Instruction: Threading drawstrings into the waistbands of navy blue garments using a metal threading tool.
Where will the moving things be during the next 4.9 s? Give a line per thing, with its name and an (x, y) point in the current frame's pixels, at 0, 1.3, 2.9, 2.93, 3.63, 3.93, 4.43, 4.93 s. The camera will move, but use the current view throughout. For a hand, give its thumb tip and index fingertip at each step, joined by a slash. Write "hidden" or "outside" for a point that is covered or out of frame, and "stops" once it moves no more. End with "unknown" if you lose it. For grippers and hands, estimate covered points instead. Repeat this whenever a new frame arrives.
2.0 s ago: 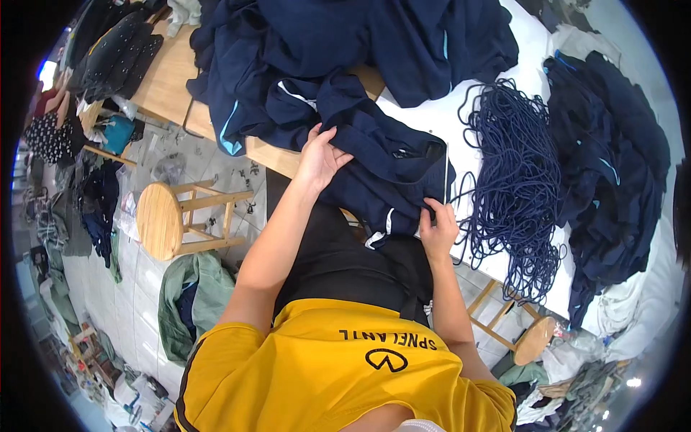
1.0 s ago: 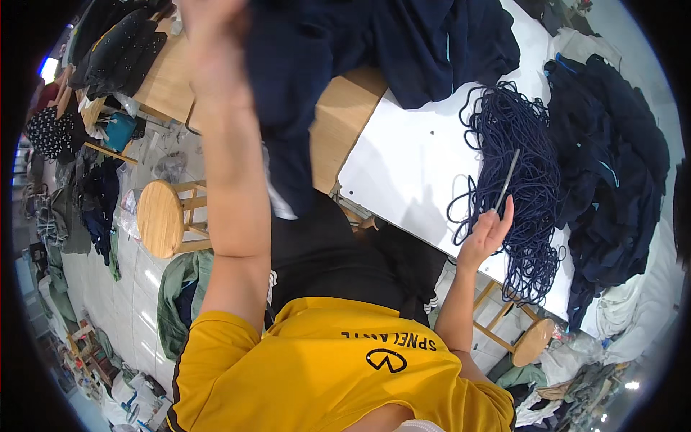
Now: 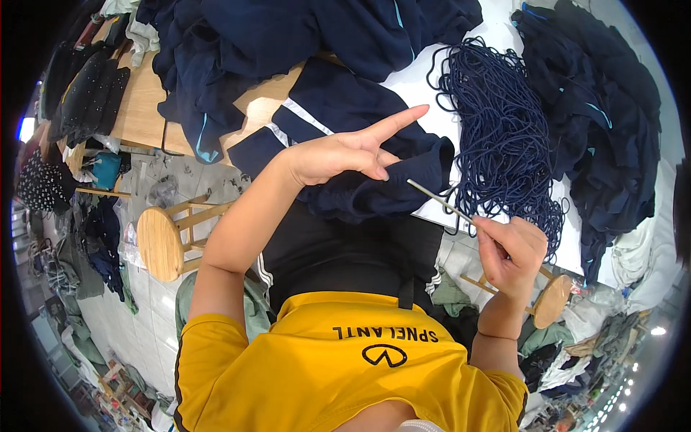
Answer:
navy shorts with white stripes: (351, 146) (338, 147) (336, 172) (336, 171) (346, 160) (340, 157) (362, 178) (361, 179)
metal threading tool: (443, 202) (397, 185) hidden hidden (410, 205) hidden hidden hidden
navy drawstring: (451, 211) (441, 161) (437, 173) (437, 173) (439, 162) stops
left hand: (379, 177)/(420, 114) (366, 222)/(348, 207) (341, 255)/(334, 233) (343, 254)/(335, 232) (312, 173)/(316, 170) (284, 146)/(291, 138) (359, 221)/(356, 207) (369, 245)/(362, 231)
right hand: (484, 228)/(481, 222) (418, 193)/(420, 184) (442, 233)/(447, 243) (440, 231)/(442, 238) (435, 193)/(422, 187) (430, 240)/(442, 204) (451, 214)/(457, 208) (425, 239)/(440, 205)

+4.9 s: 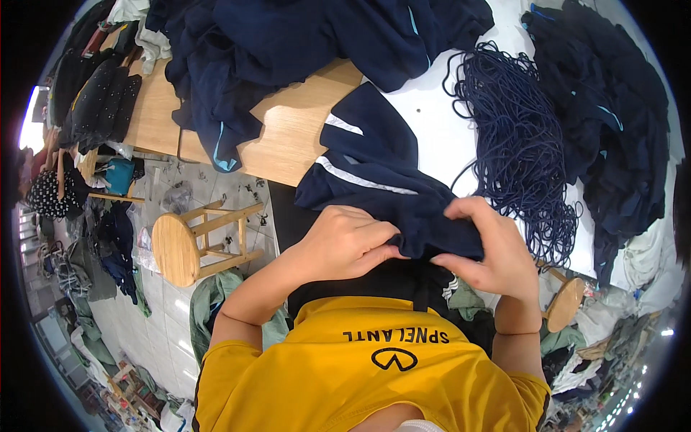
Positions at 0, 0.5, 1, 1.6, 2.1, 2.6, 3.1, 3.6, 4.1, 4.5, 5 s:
navy shorts with white stripes: (383, 189) (354, 183) (374, 176) (361, 181) (369, 160) (310, 167) (399, 185) (376, 183) (378, 196) (360, 184) (305, 172)
navy drawstring: (462, 176) (464, 174) (457, 175) (457, 177) (449, 187) (442, 196) (463, 170) (461, 168) (456, 172) (457, 174) (442, 228)
left hand: (391, 253)/(384, 240) (270, 138)/(268, 124) (386, 217)/(376, 200) (386, 256)/(376, 242) (264, 209)/(264, 196) (204, 139)/(194, 140) (413, 193)/(405, 175) (387, 238)/(385, 225) (381, 259)/(377, 243) (391, 248)/(393, 235) (202, 125)/(189, 117)
right hand: (447, 248)/(461, 215) (426, 248)/(444, 185) (445, 220)/(448, 208) (427, 254)/(445, 243) (452, 196)/(459, 135) (387, 234)/(396, 187) (460, 212)/(464, 196) (460, 239)/(456, 216) (475, 229)/(480, 226) (424, 267)/(409, 204) (378, 248)/(393, 189)

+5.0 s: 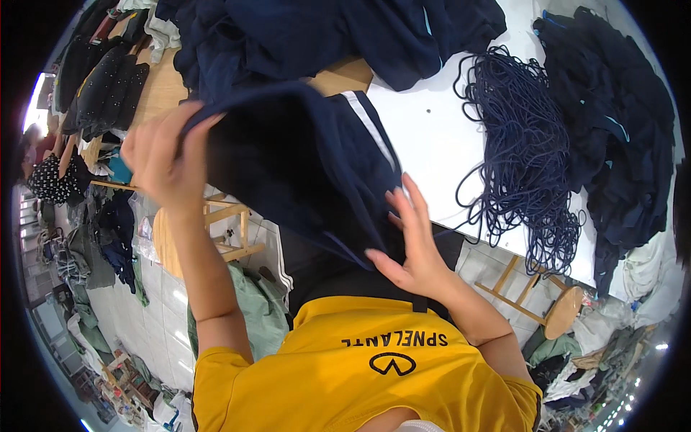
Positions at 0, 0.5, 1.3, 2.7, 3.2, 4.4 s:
navy shorts with white stripes: (313, 167) (374, 164) (378, 185) (412, 183) (401, 191) (392, 189)
navy drawstring: (448, 230) (464, 172) (461, 185) (468, 169) (462, 178) (453, 185)
left hand: (209, 116)/(196, 107) (415, 184)/(417, 161) (383, 263)/(373, 251) (417, 180)/(419, 164) (411, 243)/(412, 229) (386, 204)/(383, 216)
right hand: (382, 248)/(400, 189) (455, 213)/(462, 197) (470, 252)/(484, 249) (497, 206)/(503, 196) (511, 223)/(520, 220) (462, 221)/(470, 220)

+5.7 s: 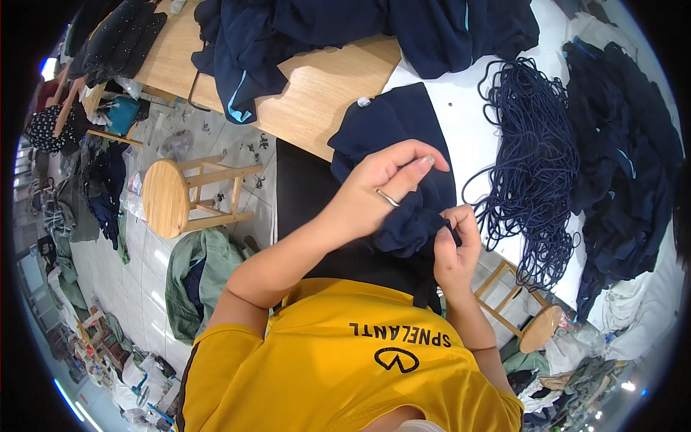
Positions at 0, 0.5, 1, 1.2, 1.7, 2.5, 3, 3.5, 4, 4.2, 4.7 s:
navy shorts with white stripes: (399, 162) (440, 156) (451, 120) (490, 129) (436, 135) (459, 129) (375, 75) (570, 49) (653, 126) stops
metal threading tool: (391, 201) (427, 98) (144, 99) (140, 100) (346, 37) (398, 102) hidden hidden hidden hidden hidden
navy drawstring: (468, 189) (410, 129) (332, 66) (356, 98) (367, 136) (390, 173) (484, 191) (641, 126) hidden hidden hidden
navy drawstring: hidden hidden hidden hidden hidden hidden hidden hidden hidden (490, 155) (442, 166)
left hand: (431, 164)/(442, 167) (432, 130)/(405, 59) (91, 130)/(100, 113) (115, 108)/(120, 94) (276, 30)/(280, 11) (430, 123)/(421, 80) (233, 54)/(235, 41) (319, 129)/(330, 125) (374, 153)/(387, 149) (345, 150)/(358, 139) (353, 124)/(377, 123)
right hand: (438, 229)/(446, 229) (431, 187)/(488, 161) (562, 132)/(592, 114) (564, 138)/(578, 128) (434, 91)/(424, 91) (485, 81)/(509, 39) (460, 141)/(469, 85) (641, 82)/(641, 79) (514, 153)/(531, 140) (505, 124)/(510, 122) (337, 268)/(329, 259)

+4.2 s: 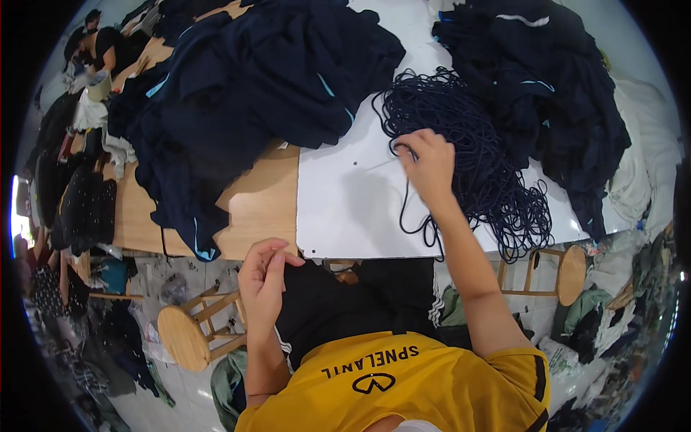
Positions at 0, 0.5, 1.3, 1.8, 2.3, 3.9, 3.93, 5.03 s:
metal threading tool: hidden hidden hidden hidden hidden (268, 235) (267, 237) (416, 169)
navy drawstring: (404, 184) (355, 225) (365, 206) (366, 185) (312, 191) (366, 199) (364, 198) (376, 230)
navy shorts with light blue stripes: (192, 211) (192, 211) (192, 211) (192, 211) (192, 211) (192, 211) (192, 211) (169, 204)
left hand: (278, 254)/(283, 242) (276, 232)/(294, 220) (312, 219)/(330, 214) (368, 246)/(359, 244) (213, 201)/(230, 187) (234, 236)/(234, 215) (235, 236)/(235, 215) (140, 200)/(133, 189)
right hand: (402, 150)/(404, 145) (316, 340)/(304, 335) (430, 198)/(424, 171) (334, 216)/(327, 220) (407, 181)/(405, 193) (315, 201)/(303, 203) (315, 201)/(302, 203) (401, 192)/(398, 204)

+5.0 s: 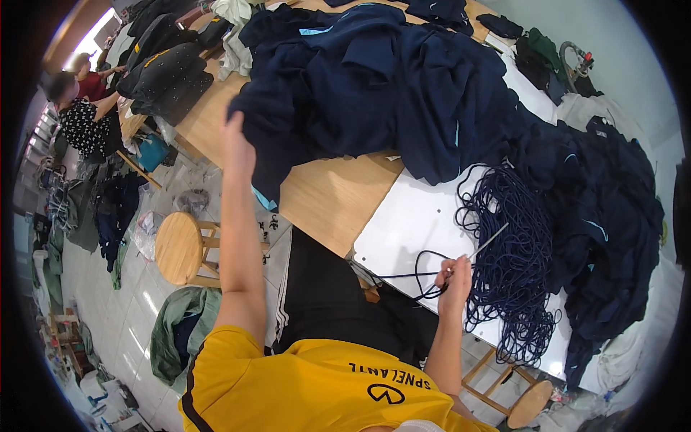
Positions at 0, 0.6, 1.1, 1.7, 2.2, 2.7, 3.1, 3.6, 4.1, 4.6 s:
metal threading tool: (484, 245) (525, 203) (495, 222) (499, 197) (493, 185) (429, 240) (433, 249) (436, 272) (414, 257) hidden
navy drawstring: (423, 273) (424, 264) (418, 278) (424, 276) (425, 276) (431, 278) (433, 281) (424, 296) (421, 290) hidden
navy shorts with light blue stripes: (272, 135) (374, 161) (412, 202) (398, 218) (394, 225) (393, 225) (394, 228) (382, 220) (387, 226) (387, 229)
left hand: (244, 112)/(241, 97) (259, 68)/(288, 53) (378, 198)/(384, 182) (368, 167)/(368, 186) (408, 228)/(399, 225) (410, 195)/(403, 210) (415, 214)/(380, 219) (425, 262)/(412, 262) (374, 250)/(383, 236) (396, 267)/(398, 261)
right hand: (463, 256)/(453, 264) (469, 214)/(478, 204) (464, 242)/(470, 251) (472, 233)/(478, 228) (467, 225)/(474, 221) (456, 260)/(455, 249) (457, 267)/(455, 260) (424, 280)/(433, 238) (432, 266)/(440, 267) (393, 275)/(400, 242)

